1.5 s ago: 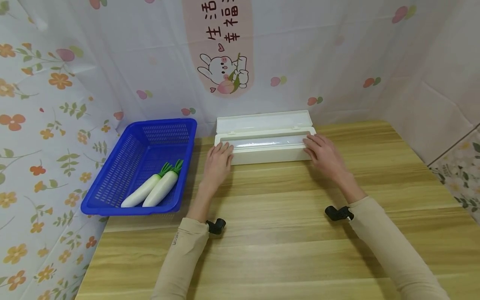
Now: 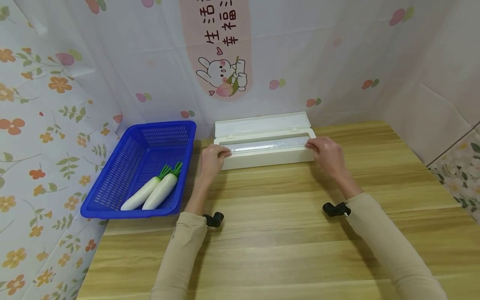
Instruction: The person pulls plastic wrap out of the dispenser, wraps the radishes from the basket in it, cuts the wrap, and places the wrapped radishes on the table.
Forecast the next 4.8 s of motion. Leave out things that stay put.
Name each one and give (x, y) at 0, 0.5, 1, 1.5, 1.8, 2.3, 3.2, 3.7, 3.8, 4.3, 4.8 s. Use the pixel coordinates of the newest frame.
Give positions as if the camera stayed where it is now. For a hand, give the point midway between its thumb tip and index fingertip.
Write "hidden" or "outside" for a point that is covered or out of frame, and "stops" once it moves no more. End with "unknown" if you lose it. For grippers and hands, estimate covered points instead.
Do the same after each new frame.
clear plastic wrap sheet: (268, 149) (268, 148) (268, 144) (268, 140) (267, 138) (267, 131) (268, 115) (268, 108) (267, 106) (268, 103) (271, 108)
left hand: (233, 152) (233, 149) (232, 143) (230, 137) (228, 132) (224, 121) (215, 90) (210, 72) (208, 69) (208, 64) (210, 75)
right hand: (310, 144) (310, 145) (311, 135) (311, 127) (313, 122) (317, 108) (328, 74) (333, 52) (334, 48) (337, 41) (345, 52)

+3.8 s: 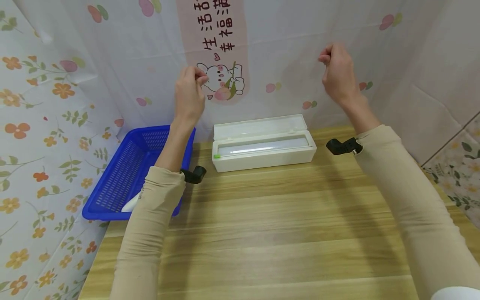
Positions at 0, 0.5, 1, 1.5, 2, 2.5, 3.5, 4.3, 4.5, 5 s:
clear plastic wrap sheet: (263, 108) (264, 106) (267, 111) (268, 120) (271, 135) (274, 153) (278, 176) (274, 187) (272, 188) (270, 189)
left hand: (206, 74) (206, 69) (208, 79) (208, 103) (211, 136) (219, 174) (246, 210) (248, 228) (243, 231) (238, 232)
right hand: (326, 53) (328, 47) (335, 56) (343, 74) (351, 98) (354, 133) (353, 172) (330, 208) (326, 216) (323, 221)

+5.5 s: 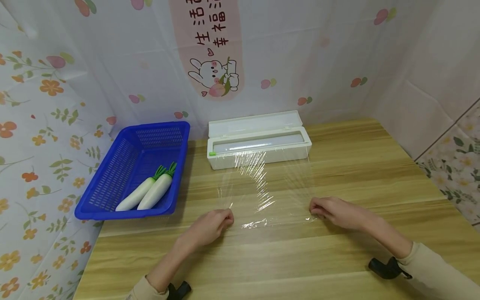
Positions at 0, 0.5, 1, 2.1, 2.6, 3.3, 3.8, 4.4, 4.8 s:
left hand: (234, 224) (233, 226) (232, 225) (215, 200) (193, 182) (164, 179) (160, 182) (159, 192) (158, 190)

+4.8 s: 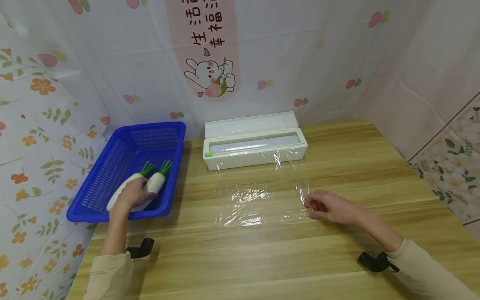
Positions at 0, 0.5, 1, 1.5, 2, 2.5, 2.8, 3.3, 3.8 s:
white radish with green top: (151, 187) (148, 177) (152, 168) (169, 167) (188, 169) (210, 174) (223, 180) (244, 187) (257, 186)
left hand: (153, 191) (150, 177) (155, 167) (172, 167) (189, 170) (211, 177) (225, 181) (247, 188) (259, 187)

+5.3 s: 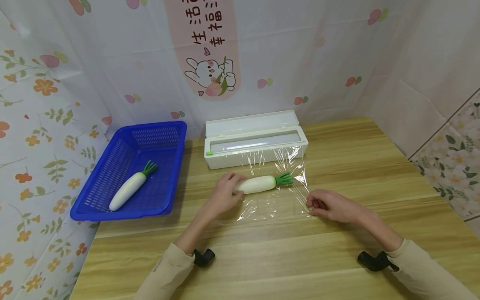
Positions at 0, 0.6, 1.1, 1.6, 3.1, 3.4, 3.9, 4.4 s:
clear plastic wrap sheet: (263, 189) (262, 189) (263, 189) (263, 188) (261, 175) (260, 174) stops
left hand: (247, 187) (229, 201) (228, 224) (224, 226) (217, 186) (216, 179) (219, 174) (221, 178)
right hand: (312, 212) (312, 215) (314, 220) (315, 217) (317, 176) (312, 168) (305, 164) (304, 168)

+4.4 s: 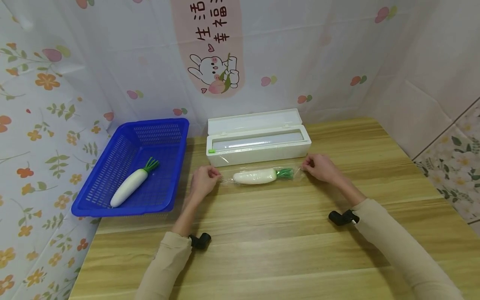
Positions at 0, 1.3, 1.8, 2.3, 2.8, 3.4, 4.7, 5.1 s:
left hand: (223, 176) (221, 177) (218, 172) (213, 164) (214, 155) (221, 148) stops
right hand: (307, 168) (307, 168) (308, 163) (311, 152) (289, 148) (258, 149) (212, 151) (214, 151)

